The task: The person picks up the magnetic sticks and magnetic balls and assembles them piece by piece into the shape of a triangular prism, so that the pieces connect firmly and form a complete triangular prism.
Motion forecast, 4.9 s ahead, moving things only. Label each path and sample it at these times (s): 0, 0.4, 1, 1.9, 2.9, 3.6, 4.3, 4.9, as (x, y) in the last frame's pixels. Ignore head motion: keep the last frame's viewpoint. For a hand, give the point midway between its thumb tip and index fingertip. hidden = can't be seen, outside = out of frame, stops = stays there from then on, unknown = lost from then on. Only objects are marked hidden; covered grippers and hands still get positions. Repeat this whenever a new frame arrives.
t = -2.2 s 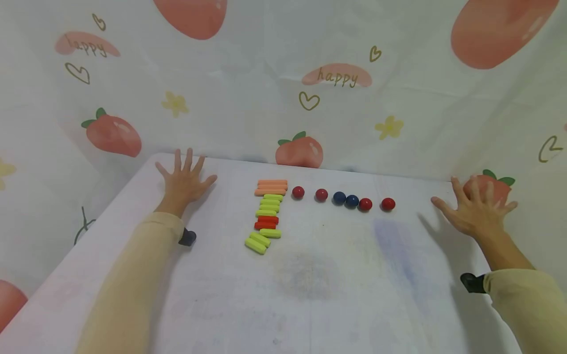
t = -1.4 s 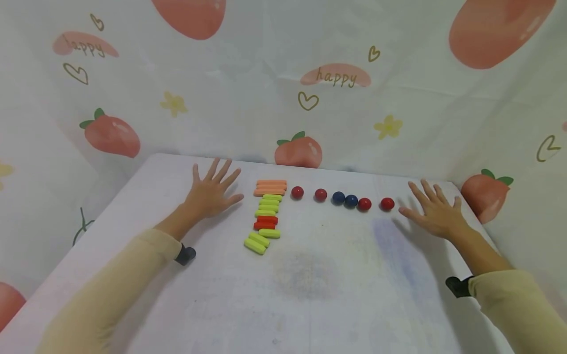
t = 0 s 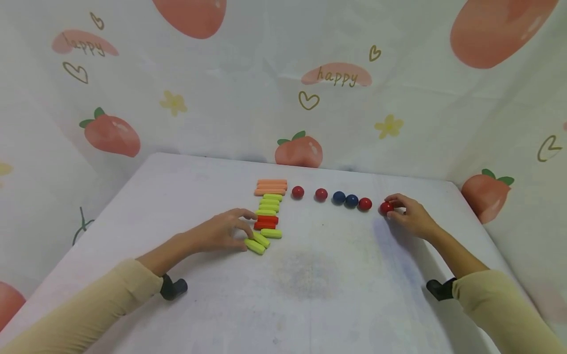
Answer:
red magnetic ball: (386, 208) (384, 217) (366, 229) (346, 233) (349, 232) (350, 232) (349, 240) (350, 244)
red magnetic ball: (298, 193) (298, 193) (298, 193) (298, 193) (299, 196) (313, 220) (316, 224) (322, 222)
yellow magnetic stick: (254, 247) (260, 243) (303, 235) (329, 230) (332, 229) (333, 227) (332, 232) (335, 233)
left hand: (247, 247) (253, 243) (294, 236) (323, 231) (299, 197) (311, 221) (295, 222) (254, 241)
right hand: (385, 208) (383, 216) (366, 230) (344, 235) (349, 235) (348, 234) (347, 241) (348, 246)

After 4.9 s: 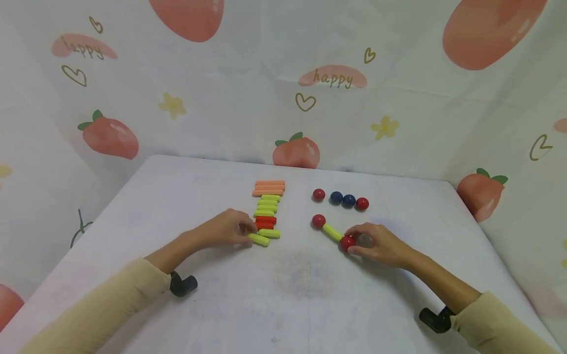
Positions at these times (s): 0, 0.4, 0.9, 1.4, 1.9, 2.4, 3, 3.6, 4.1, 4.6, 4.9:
red magnetic ball: (319, 195) (319, 195) (319, 195) (319, 195) (319, 195) (319, 195) (319, 195) (319, 195) (319, 195) (318, 196) (313, 205)
yellow magnetic stick: (259, 239) (274, 244) (315, 241) (324, 245) stops
yellow magnetic stick: (269, 233) (269, 233) (271, 233) (272, 233) (274, 233) (273, 235) (307, 230) (315, 227) stops
left hand: (253, 241) (267, 247) (310, 244) (316, 246) (274, 233) (266, 240) (305, 231) (310, 224) (315, 191) (316, 197) (310, 207)

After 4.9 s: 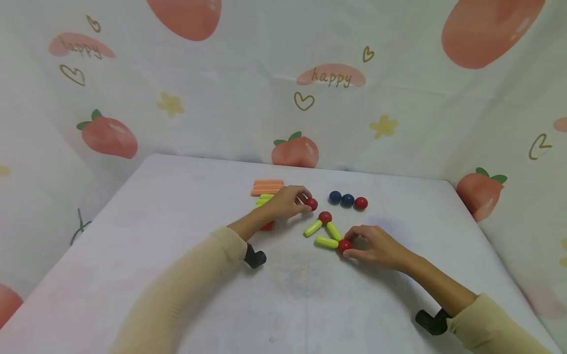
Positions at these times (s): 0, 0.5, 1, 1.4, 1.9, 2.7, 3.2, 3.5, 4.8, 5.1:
red magnetic ball: (312, 205) (299, 237) (309, 242) (308, 243) (308, 243) (309, 244) (312, 239) stops
red magnetic stick: (268, 226) (268, 226) (268, 226) (268, 226) (268, 226) (268, 226) (268, 226) (268, 226) (314, 227) (315, 227)
left hand: (309, 206) (298, 239) (307, 243) (303, 236) (313, 226) (314, 241) (313, 236) (284, 216) (314, 222) (302, 219)

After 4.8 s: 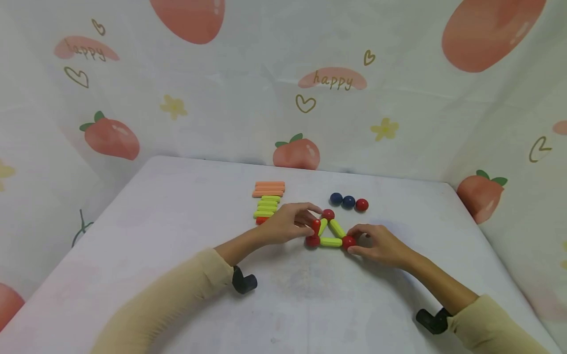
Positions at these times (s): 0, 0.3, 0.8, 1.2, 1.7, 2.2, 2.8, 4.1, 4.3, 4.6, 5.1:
red magnetic ball: (361, 205) (361, 205) (361, 205) (361, 205) (361, 205) (361, 205) (361, 205) (339, 193) (335, 195) stops
red magnetic stick: (262, 221) (265, 221) (268, 221) (270, 223) (313, 202) (332, 204) stops
left hand: (315, 224) (303, 220) (264, 217) (269, 223) (311, 205) (327, 208) (309, 239) (311, 243) stops

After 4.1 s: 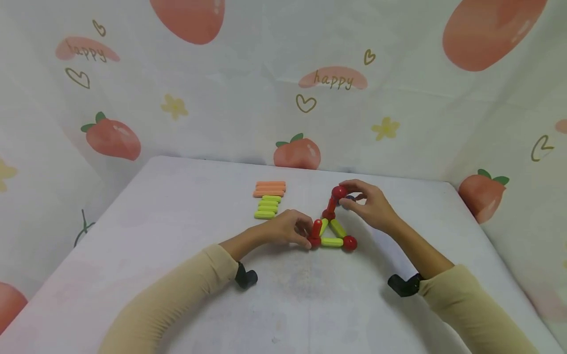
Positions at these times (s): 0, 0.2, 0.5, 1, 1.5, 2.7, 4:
blue magnetic ball: (350, 200) (350, 200) (350, 200) (349, 201) (351, 180) (321, 220) (321, 220)
left hand: (312, 243) (312, 242) (311, 243) (311, 243) (311, 242) (310, 241) (255, 183)
right hand: (339, 194) (335, 195) (348, 188) (346, 199) (348, 179) (344, 238) (345, 242)

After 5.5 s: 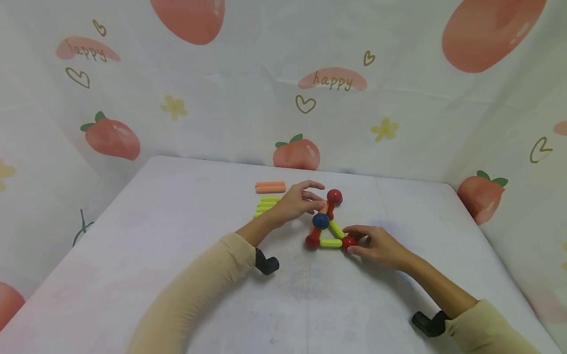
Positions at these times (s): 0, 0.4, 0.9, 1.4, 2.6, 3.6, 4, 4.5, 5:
red magnetic ball: (348, 243) (349, 243) (349, 243) (349, 243) (349, 243) (349, 242) (348, 242) (345, 250) (336, 246)
red magnetic ball: (329, 216) (329, 216) (329, 216) (329, 216) (329, 216) (329, 216) (329, 216) (332, 221) (345, 218)
red magnetic ball: (313, 243) (313, 243) (313, 243) (313, 243) (313, 243) (313, 243) (313, 243) (311, 241) (315, 219)
red magnetic ball: (334, 197) (334, 197) (334, 197) (334, 197) (334, 197) (334, 197) (334, 197) (337, 201) (354, 199)
blue magnetic ball: (321, 221) (321, 221) (321, 221) (321, 221) (321, 221) (321, 221) (321, 221) (316, 225) (318, 200)
yellow magnetic stick: (330, 243) (330, 243) (330, 243) (330, 243) (330, 243) (330, 243) (330, 243) (329, 247) (324, 233)
yellow magnetic stick: (260, 215) (260, 215) (260, 215) (263, 216) (306, 196) (327, 210) (327, 208) (327, 212) (337, 199)
red magnetic stick: (316, 233) (316, 233) (316, 233) (316, 233) (316, 233) (316, 233) (316, 233) (313, 236) (315, 211)
red magnetic stick: (331, 207) hidden hidden hidden hidden hidden hidden (335, 212) (349, 210)
left hand: (323, 197) (327, 199) (293, 192) (255, 208) (302, 187) (324, 191) (316, 208) (313, 236) (312, 215)
right hand: (344, 243) (344, 243) (344, 243) (344, 243) (343, 243) (344, 244) (344, 243) (344, 247) (347, 220)

